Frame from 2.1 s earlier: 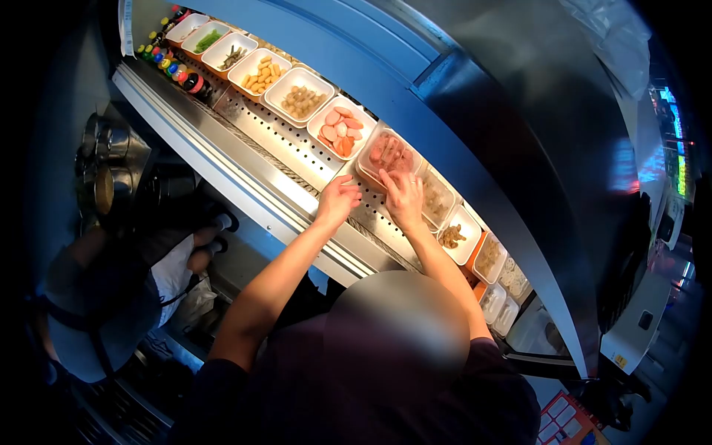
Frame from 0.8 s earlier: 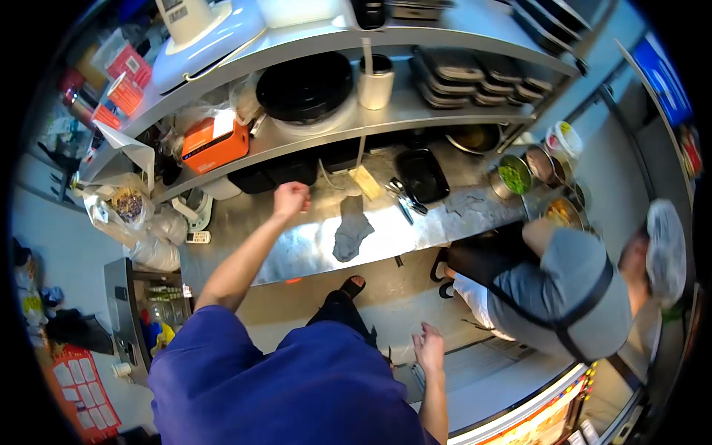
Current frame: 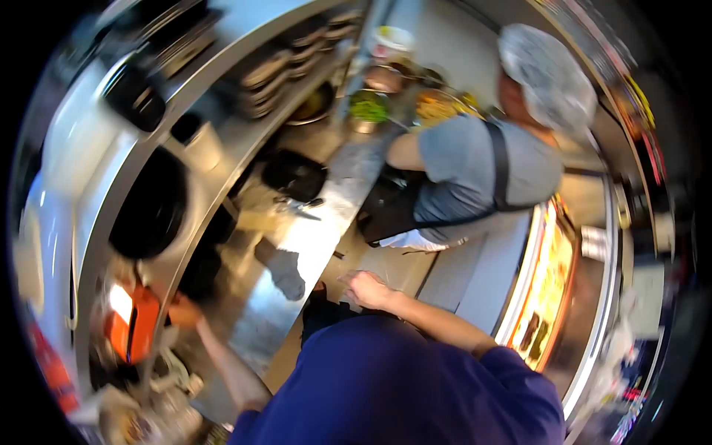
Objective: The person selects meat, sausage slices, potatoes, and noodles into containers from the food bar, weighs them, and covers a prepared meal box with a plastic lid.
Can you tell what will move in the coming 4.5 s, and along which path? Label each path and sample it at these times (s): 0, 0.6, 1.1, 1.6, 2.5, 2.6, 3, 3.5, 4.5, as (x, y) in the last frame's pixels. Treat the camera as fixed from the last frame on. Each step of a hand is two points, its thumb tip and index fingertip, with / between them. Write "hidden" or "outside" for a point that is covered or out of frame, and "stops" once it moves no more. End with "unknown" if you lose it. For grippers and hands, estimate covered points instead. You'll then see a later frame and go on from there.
black plastic takeout container: hidden hidden (393, 331) (555, 321) (557, 301) (557, 301) (556, 300) (556, 304) (555, 308)
pink sausage slice: hidden hidden hidden hidden (529, 324) (535, 324) (541, 293) (542, 300) (541, 303)
pink sausage slice: hidden hidden hidden hidden hidden hidden (523, 324) (550, 312) (549, 311)
left hand: (174, 290)/(171, 298) (222, 294)/(219, 292) (354, 347)/(348, 337) (537, 314)/(536, 311) (542, 292)/(542, 290) (542, 292)/(542, 290) (540, 291)/(541, 289) (540, 296)/(541, 295) (540, 300)/(540, 297)
right hand: (348, 293)/(343, 280) (414, 330)/(415, 321) (498, 350)/(498, 347) (532, 331)/(531, 331) (530, 323)/(530, 322) (535, 326)/(537, 324) (525, 323)/(524, 323) (557, 317)/(553, 318) (551, 323)/(548, 324)

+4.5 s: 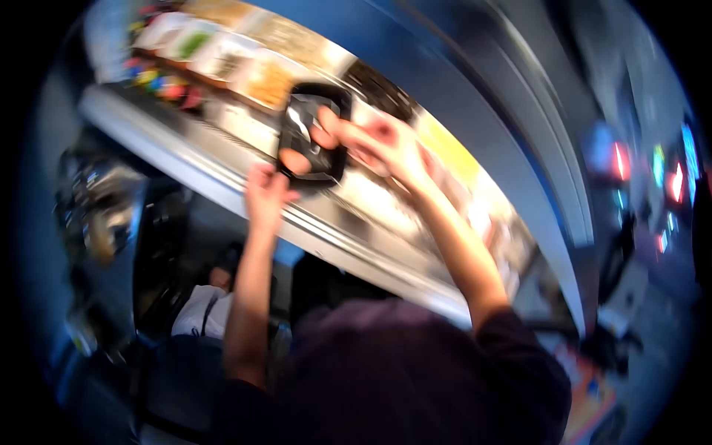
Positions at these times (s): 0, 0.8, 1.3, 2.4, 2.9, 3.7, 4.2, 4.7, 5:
black plastic takeout container: (314, 133) (377, 191) (378, 217) (315, 217) (307, 203) (380, 185) (418, 188) (446, 176) (422, 175)
clear plastic lid: (413, 168) (413, 168) (413, 168) (423, 161) (371, 134) (369, 143) stops
pink sausage slice: (294, 161) (370, 212) (375, 237) (319, 239) (308, 225) (373, 205) (410, 206) (439, 192) hidden
pink sausage slice: (323, 136) (384, 188) (386, 212) (326, 210) (317, 196) (389, 182) (424, 188) (426, 180) (427, 175)
pink sausage slice: (328, 118) (390, 170) (390, 194) (324, 190) (317, 177) (395, 165) (431, 173) (457, 166) (433, 161)
yellow potato slice: hidden hidden hidden hidden hidden hidden (455, 148) (445, 182) (411, 189)
left hand: (282, 177)/(277, 170) (353, 231)/(348, 227) (360, 260)/(354, 256) (307, 267)/(300, 264) (292, 251)/(286, 247) (352, 224)/(349, 220) (392, 221)/(389, 216) (421, 197)/(420, 192) (399, 206)/(395, 201)
right hand: (359, 138)/(363, 137) (454, 157)/(456, 151) (499, 194)/(500, 187) (440, 143)/(438, 133) (391, 117)/(393, 106) (457, 155)/(464, 145) (459, 152)/(459, 150) (487, 137)/(479, 134) (451, 159)/(456, 142)

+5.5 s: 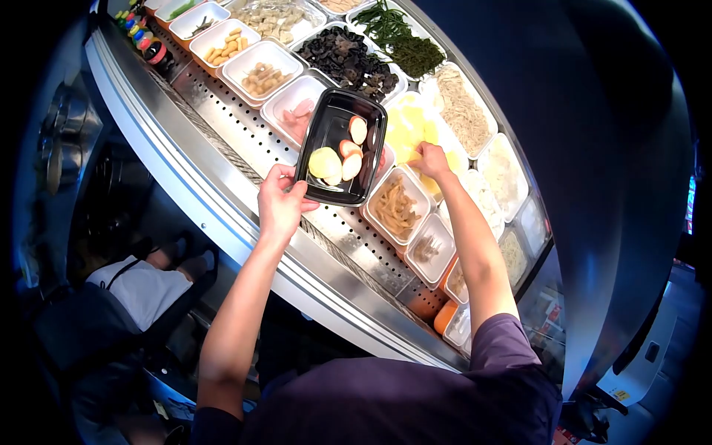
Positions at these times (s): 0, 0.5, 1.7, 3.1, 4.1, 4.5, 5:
black plastic takeout container: (342, 148) (366, 147) (327, 144) outside outside outside outside
pink sausage slice: (348, 148) (372, 148) (331, 143) hidden hidden hidden hidden
pink sausage slice: (358, 129) (384, 132) (345, 126) outside outside outside outside
yellow potato slice: (324, 164) (343, 160) (303, 161) outside outside outside outside
yellow potato slice: (416, 155) (356, 160) (318, 158) outside outside outside outside
yellow potato slice: hidden hidden (418, 122) outside outside outside outside
left hand: (303, 183)/(299, 176) (327, 177)/(325, 168) (286, 179)/(284, 173) outside outside outside outside
right hand: (410, 166)/(419, 155) (421, 120)/(421, 123) (415, 122)/(424, 122) outside outside outside outside

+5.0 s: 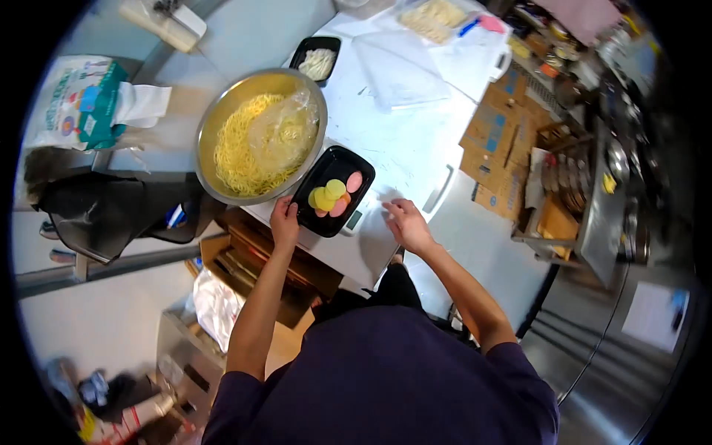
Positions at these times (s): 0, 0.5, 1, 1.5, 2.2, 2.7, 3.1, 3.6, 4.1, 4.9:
clear plastic bag: (283, 129) (283, 129) (280, 135) (280, 134) (257, 107) (226, 46) outside hidden hidden (333, 141)
bunch of yellow noodles: hidden hidden hidden (282, 141) (255, 137) (221, 113) (188, 63) (163, 3) outside (325, 193)
left hand: (295, 203)/(294, 199) (292, 264)/(290, 262) (320, 304)/(317, 302) (396, 331)/(391, 332) (366, 326)/(363, 325) (370, 333)/(367, 332) (407, 340)/(403, 339) (413, 329)/(408, 328) (420, 327)/(418, 325) (422, 325)/(418, 323)
right hand: (391, 221)/(386, 206) (387, 208)/(365, 199) (279, 133)/(267, 137) (289, 136)/(282, 134) (252, 121)/(238, 117) (215, 67)/(200, 74) outside unknown

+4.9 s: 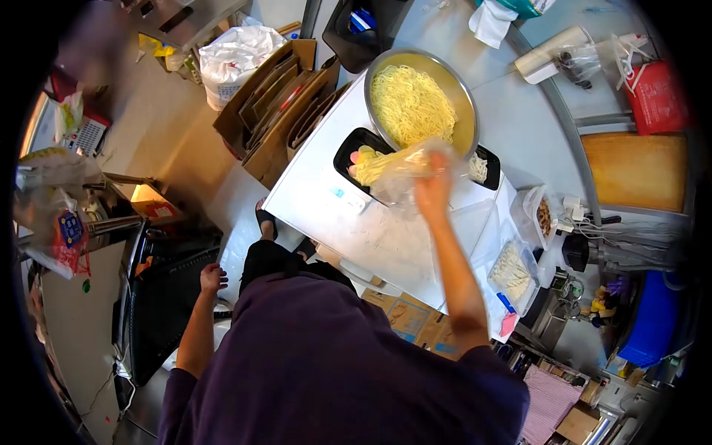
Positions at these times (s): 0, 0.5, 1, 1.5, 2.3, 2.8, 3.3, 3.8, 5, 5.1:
black plastic takeout container: (367, 162) (367, 162) (367, 162) (367, 162) (367, 162) (367, 162) (375, 165) (211, 59) hidden hidden
clear plastic bag: (421, 176) (435, 204) (417, 185) (460, 181) (605, 131) (430, 133) (431, 135) (431, 135) hidden hidden
bunch of yellow noodles: (386, 165) (373, 167) (373, 167) (373, 167) (373, 167) (373, 167) (380, 164) (199, 48) hidden hidden
few strands of yellow noodles: hidden hidden hidden (418, 168) (530, 96) hidden hidden hidden hidden hidden
left hand: (220, 268)/(220, 264) (219, 261)/(219, 257) (220, 250)/(219, 246) (217, 256)/(217, 253) (222, 247)/(221, 244) (300, 162)/(299, 155) (351, 143)/(351, 141) (178, 65)/(201, 53) unknown
right hand: (418, 177)/(426, 153) (432, 192)/(435, 181) (407, 179)/(408, 172) (443, 179)/(446, 171) (603, 103)/(613, 101) (433, 148)/(435, 137) (402, 225)/(401, 222) (240, 146)/(246, 145) (68, 76)/(69, 76) (59, 85)/(59, 85)

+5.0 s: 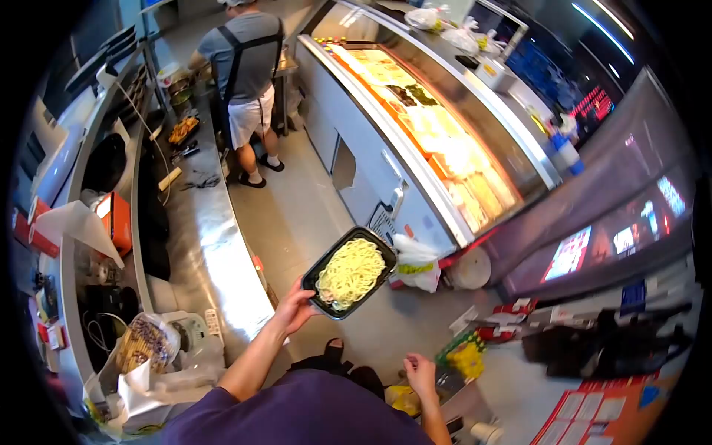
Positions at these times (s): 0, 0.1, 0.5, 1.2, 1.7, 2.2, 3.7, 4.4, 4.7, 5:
black plastic takeout container: (349, 273) (341, 247) (335, 145) (353, 80) (363, 84) (368, 90) (385, 9) stops
bunch of yellow noodles: (350, 273) (342, 246) (335, 143) (350, 78) (362, 80) (367, 87) (384, 8) stops
paper order ticket: hidden hidden hidden (348, 15) (348, 15) (348, 15) (348, 15) (346, 12) (352, 29) (387, 59)
left hand: (314, 293)/(319, 274) (308, 271)/(310, 253) (325, 164)/(314, 152) (327, 81)/(324, 82) (334, 87)/(331, 89) (345, 87)/(343, 89) outside (342, 12)/(342, 13) (348, 30)/(348, 32) (384, 56)/(386, 58)
right hand: (406, 360)/(410, 356) (409, 338)/(412, 332) (363, 167)/(357, 168) (361, 75)/(357, 74) (378, 78)/(373, 77) (384, 84)/(378, 82) (389, 76)/(392, 78) (389, 77)/(392, 79) (388, 73)/(390, 74) (386, 64)/(385, 67)

